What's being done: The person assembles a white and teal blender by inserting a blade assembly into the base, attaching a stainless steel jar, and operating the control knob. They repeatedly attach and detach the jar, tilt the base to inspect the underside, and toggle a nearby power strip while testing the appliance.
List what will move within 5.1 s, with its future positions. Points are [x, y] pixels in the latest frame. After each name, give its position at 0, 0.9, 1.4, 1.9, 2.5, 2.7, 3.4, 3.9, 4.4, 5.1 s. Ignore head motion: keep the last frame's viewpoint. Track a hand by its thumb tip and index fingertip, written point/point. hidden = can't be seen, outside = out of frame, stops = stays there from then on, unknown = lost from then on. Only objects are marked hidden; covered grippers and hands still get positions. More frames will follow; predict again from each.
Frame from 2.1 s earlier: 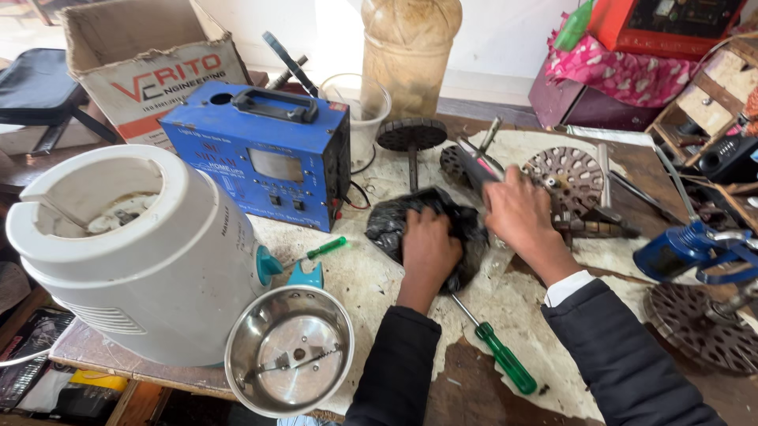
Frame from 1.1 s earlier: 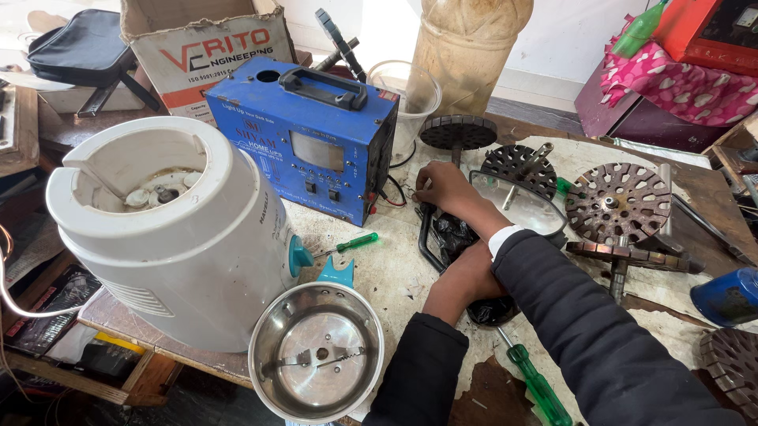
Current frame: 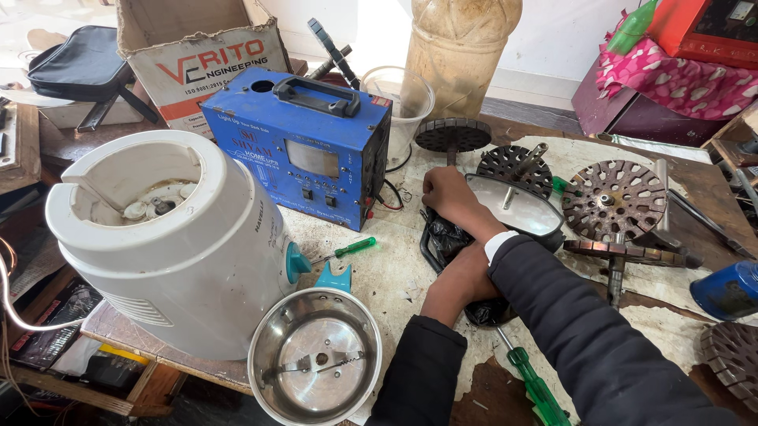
black plastic bag: [464, 258] [499, 272] [474, 260] [472, 252] [498, 210] [528, 218] [535, 224] [540, 220] [551, 260] [681, 309]
left hand: [516, 286]/[514, 252] [448, 205]/[457, 199] [413, 203]/[429, 188] [390, 191]/[394, 167] [399, 189]/[389, 151] [461, 225]/[436, 136] [545, 176]/[528, 136] [554, 272]/[544, 207] [542, 272]/[513, 204] [599, 253]/[632, 252]
right hand: [426, 196]/[428, 191] [494, 219]/[488, 215] [455, 223]/[447, 203] [524, 251]/[508, 222] [606, 137]/[594, 125] [620, 132]/[603, 129] [484, 247]/[485, 199] [517, 223]/[508, 197] [545, 194]/[538, 195] [673, 306]/[692, 262]

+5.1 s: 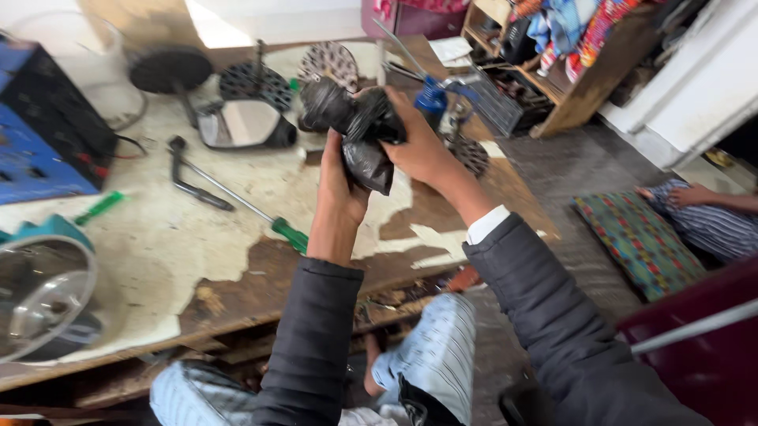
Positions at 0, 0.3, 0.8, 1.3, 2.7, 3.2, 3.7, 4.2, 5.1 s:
black plastic bag: [355, 130] [448, 154] [550, 176] [535, 160] [472, 226] [472, 226] hidden hidden hidden
stainless steel blender jar: [41, 296] [41, 296] [41, 296] [41, 296] [41, 296] [41, 296] [41, 296] [128, 249] outside
left hand: [331, 124]/[357, 115] [384, 136]/[423, 121] [495, 164]/[501, 166] [431, 169]/[431, 158] [270, 210]/[256, 192] [274, 249]/[255, 225] outside outside outside
right hand: [371, 135]/[362, 96] [430, 192]/[433, 143] [532, 188]/[535, 167] [512, 180]/[548, 135] [299, 228]/[279, 179] [263, 220]/[268, 190] [210, 195]/[221, 144] [190, 199]/[171, 171] outside

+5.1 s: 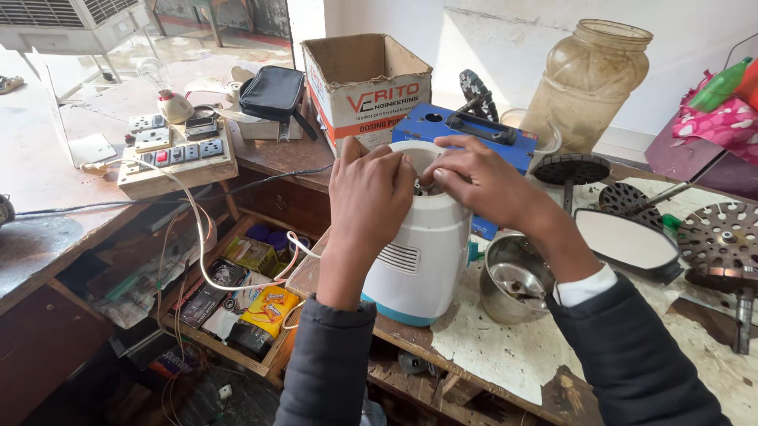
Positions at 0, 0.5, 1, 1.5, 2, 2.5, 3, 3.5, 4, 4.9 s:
left hand: [406, 161]/[406, 167] [387, 155]/[388, 137] [393, 157]/[401, 136] [400, 158]/[405, 137] [402, 157]/[408, 137] [401, 156]/[407, 137] [397, 156]/[403, 136] [399, 158]/[405, 138] [384, 165]/[394, 149] [373, 153]/[396, 148]
right hand: [436, 176]/[425, 175] [425, 187]/[423, 173] [434, 184]/[442, 177] [442, 178]/[451, 178] [446, 177]/[464, 179] [449, 185]/[444, 179] [448, 180]/[450, 180] [444, 184]/[450, 184] [416, 140]/[435, 143] [371, 138]/[387, 143]

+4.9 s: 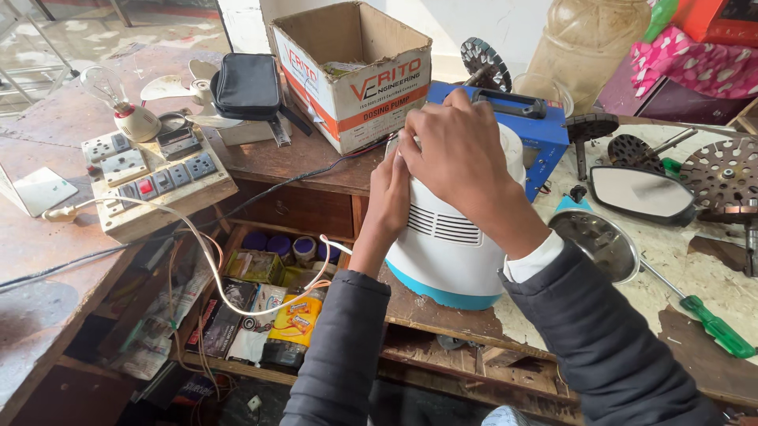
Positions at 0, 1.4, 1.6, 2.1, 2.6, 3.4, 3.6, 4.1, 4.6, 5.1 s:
stainless steel blender jar: [596, 245] [596, 245] [596, 245] [596, 245] [596, 245] [596, 245] [596, 245] [596, 245] [596, 245] [577, 259]
white and teal blender base: [450, 219] [492, 259] [492, 259] [492, 259] [492, 259] [492, 259] [492, 259] [492, 259] [483, 209] [450, 204]
white power cord with plug: [62, 214] [74, 217] [86, 212] [100, 147] [111, 145] [107, 151] [89, 143] stops
left hand: [400, 148]/[415, 136] [103, 213]/[96, 224] [107, 206]/[124, 210] [122, 171]/[122, 176] [159, 181]/[140, 186] [145, 176]/[126, 180] [113, 172]/[104, 167] [286, 122]/[296, 110] [455, 200]/[428, 155] [428, 180]/[408, 153]
right hand: [403, 135]/[418, 137] [134, 215]/[118, 187] [135, 231]/[119, 198] [139, 163]/[131, 156] [139, 156]/[132, 152] [138, 171]/[139, 166] [132, 145]/[124, 128] [355, 72]/[347, 71] unknown

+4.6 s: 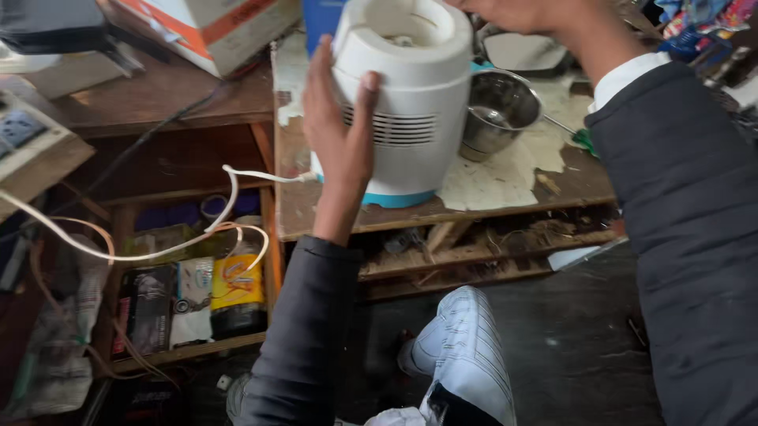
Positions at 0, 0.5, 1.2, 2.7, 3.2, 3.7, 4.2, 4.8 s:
stainless steel blender jar: [497, 112] [496, 118] [480, 118] [486, 90] stops
white and teal blender base: [394, 104] [362, 106] [347, 110] [336, 86] [341, 88] stops
left hand: [371, 80]/[325, 37] [335, 60]/[302, 40] [286, 22]/[300, 24] [331, 135]/[272, 104] stops

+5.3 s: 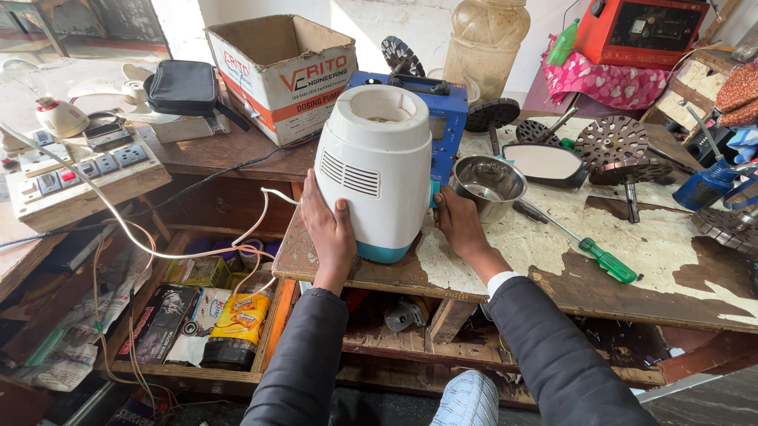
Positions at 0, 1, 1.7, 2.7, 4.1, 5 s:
stainless steel blender jar: [487, 186] [487, 186] [493, 174] [378, 62] [393, 69] [396, 67]
left hand: [341, 198]/[309, 171] [339, 199]/[308, 171] [322, 183]/[312, 169] [329, 107]/[334, 91] [386, 96]/[353, 55] [426, 103]/[341, 43]
right hand: [436, 194]/[435, 199] [438, 201]/[434, 202] [466, 183]/[476, 169] [403, 85]/[396, 55] [433, 48]/[404, 31] [448, 41]/[413, 47]

